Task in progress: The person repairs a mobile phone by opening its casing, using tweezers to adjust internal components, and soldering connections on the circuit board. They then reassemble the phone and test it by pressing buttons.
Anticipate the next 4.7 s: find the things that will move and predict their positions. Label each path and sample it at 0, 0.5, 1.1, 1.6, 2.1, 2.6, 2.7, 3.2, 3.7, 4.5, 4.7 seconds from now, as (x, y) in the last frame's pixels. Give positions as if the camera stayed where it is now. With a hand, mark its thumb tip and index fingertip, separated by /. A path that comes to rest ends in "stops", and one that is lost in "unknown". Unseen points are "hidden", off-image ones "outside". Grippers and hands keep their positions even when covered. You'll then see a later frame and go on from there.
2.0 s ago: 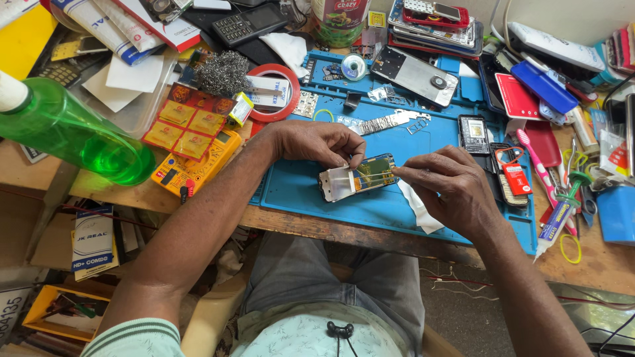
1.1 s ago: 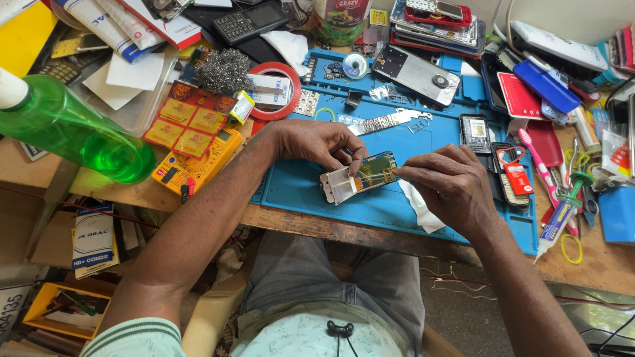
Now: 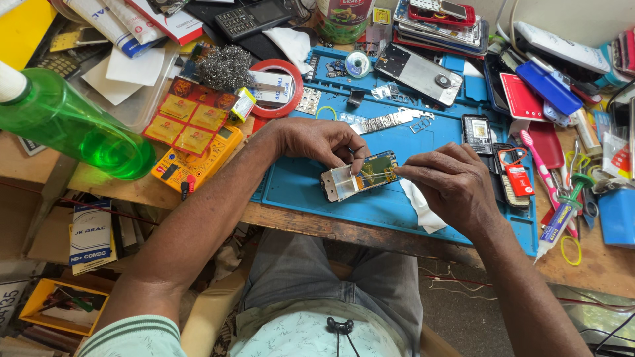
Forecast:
opened keypad phone: (360, 177) (360, 177) (359, 178) (358, 177) (357, 177) (366, 172) (369, 169) (369, 169) (373, 175) stops
metal tweezers: (401, 172) (403, 171) (410, 171) (410, 172) (411, 174) (470, 171) (479, 170) (500, 191) (418, 151) (408, 133) (406, 133)
left hand: (346, 180)/(356, 174) (351, 180)/(357, 173) (354, 176)/(358, 170) (354, 175)/(357, 171) (351, 174)/(358, 169) (359, 171)/(369, 157) (362, 171)/(373, 152) (370, 172)/(376, 162) (365, 188)/(368, 182) stops
right hand: (410, 179)/(399, 171) (411, 179)/(397, 172) (411, 181)/(395, 173) (412, 181)/(395, 176) (414, 184)/(398, 177) (477, 195)/(475, 177) (480, 198)/(484, 176) (491, 191)/(494, 177) (416, 152)/(421, 143) (404, 138)/(403, 128) (402, 136)/(400, 129)

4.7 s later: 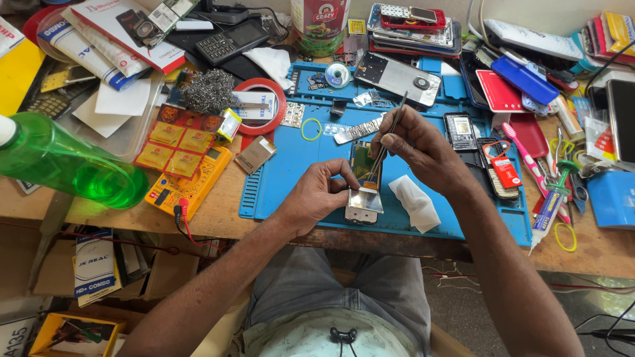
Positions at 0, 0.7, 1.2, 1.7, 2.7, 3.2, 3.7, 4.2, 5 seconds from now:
metal tweezers: (389, 136) (386, 136) (386, 136) (386, 136) (391, 136) (437, 135) (435, 182) (439, 198) (439, 198)
left hand: (356, 196)/(354, 188) (358, 196)/(354, 190) (357, 195)/(354, 189) (356, 195)/(353, 189) (356, 195)/(353, 190) (354, 192)/(355, 177) (343, 166)/(347, 163) (339, 201)/(346, 170) (347, 197)/(352, 167)
right hand: (386, 139)/(383, 132) (382, 137)/(383, 134) (382, 138)/(383, 134) (383, 137)/(384, 133) (388, 137)/(388, 133) (429, 141)/(422, 118) (436, 204)/(438, 183) (420, 217)/(423, 197) outside

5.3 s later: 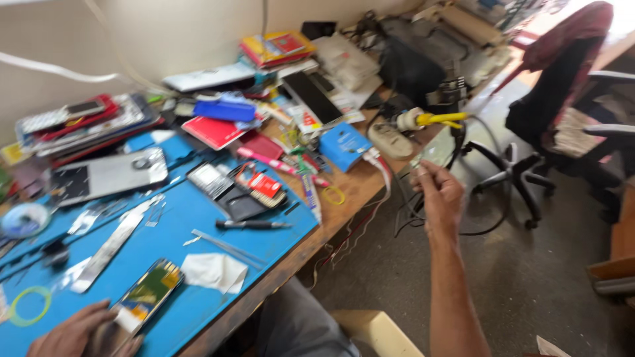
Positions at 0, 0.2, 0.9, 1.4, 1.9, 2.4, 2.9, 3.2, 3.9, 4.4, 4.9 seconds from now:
opened keypad phone: (139, 305) (137, 307) (102, 356) (106, 353) (107, 356) (104, 353) (102, 349) (102, 349) (117, 322) (155, 331) (174, 341)
yellow-handled soldering iron: (429, 119) (429, 119) (352, 186) (283, 246) (273, 248) (210, 344) (317, 162) (283, 174) (243, 220) (152, 275) (151, 279)
left hand: (121, 332)/(111, 307) (123, 318)/(136, 298) outside outside/(77, 355) outside outside/(79, 353) outside/(81, 344) outside/(84, 356) (107, 350)/(109, 309) outside/(155, 317) outside/(174, 323)
right hand: (421, 169)/(422, 159) (430, 152)/(439, 141) (332, 214)/(331, 211) (310, 219)/(295, 230) (302, 220)/(292, 229) (249, 313)/(246, 294) (311, 179)/(312, 161) (295, 195)/(299, 160) (238, 251)/(245, 232) (175, 315)/(154, 302) (177, 326)/(168, 295)

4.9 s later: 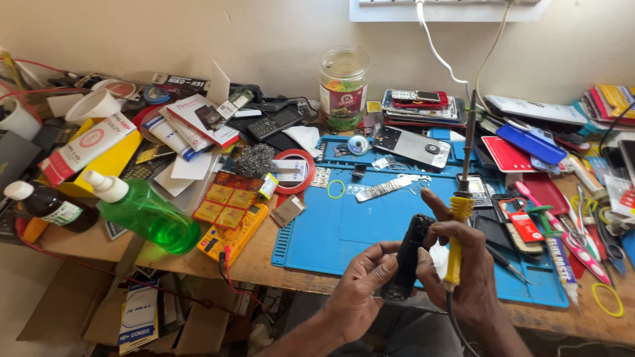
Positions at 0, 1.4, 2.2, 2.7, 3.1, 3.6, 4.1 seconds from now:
opened keypad phone: (408, 257) (364, 223) (360, 227) (353, 228) (355, 229) (371, 219) (375, 213)
yellow-handled soldering iron: (461, 205) (505, 210) (523, 279) (542, 278) (519, 274) (586, 248) outside
left hand: (391, 257)/(409, 248) (349, 238)/(345, 201) (341, 246)/(340, 213) (335, 248)/(336, 217) (337, 250)/(338, 217) (349, 237)/(350, 206) (369, 252)/(369, 217)
right hand: (421, 250)/(443, 226) (477, 248)/(489, 224) (545, 301)/(541, 289) (578, 283)/(549, 276) (552, 279)/(535, 269) (562, 259)/(564, 249) (601, 245)/(634, 223)

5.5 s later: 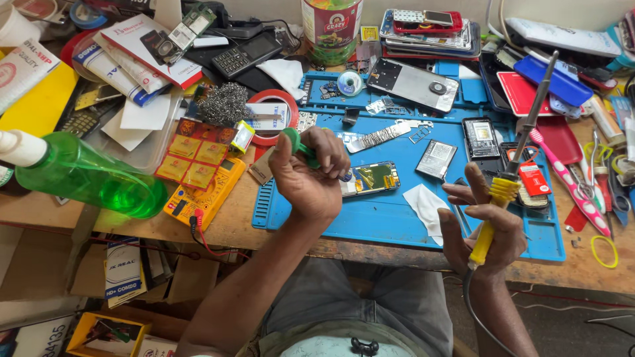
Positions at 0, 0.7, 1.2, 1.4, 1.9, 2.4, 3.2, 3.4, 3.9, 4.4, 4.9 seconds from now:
yellow-handled soldering iron: (504, 189) (504, 191) (503, 192) (503, 192) (513, 200) (498, 239) (426, 239) (427, 239) (427, 238) (428, 236) (432, 239)
flux paste syringe with green plunger: (313, 156) (321, 150) (323, 149) (325, 148) (320, 107) (307, 145) stops
left hand: (276, 133)/(317, 165) (296, 129)/(328, 164) (299, 128)/(329, 161) (298, 126)/(331, 158) (313, 131)/(328, 108) (347, 205)/(346, 164) (347, 198)/(356, 184) stops
right hand: (443, 209)/(478, 207) (444, 211)/(479, 206) (443, 212)/(479, 207) (445, 212)/(480, 208) (498, 243)/(507, 203) (502, 247)/(513, 233) (424, 247)/(432, 230) (424, 247)/(433, 230) (424, 247)/(432, 229) (426, 243)/(435, 225) (430, 246)/(439, 229)

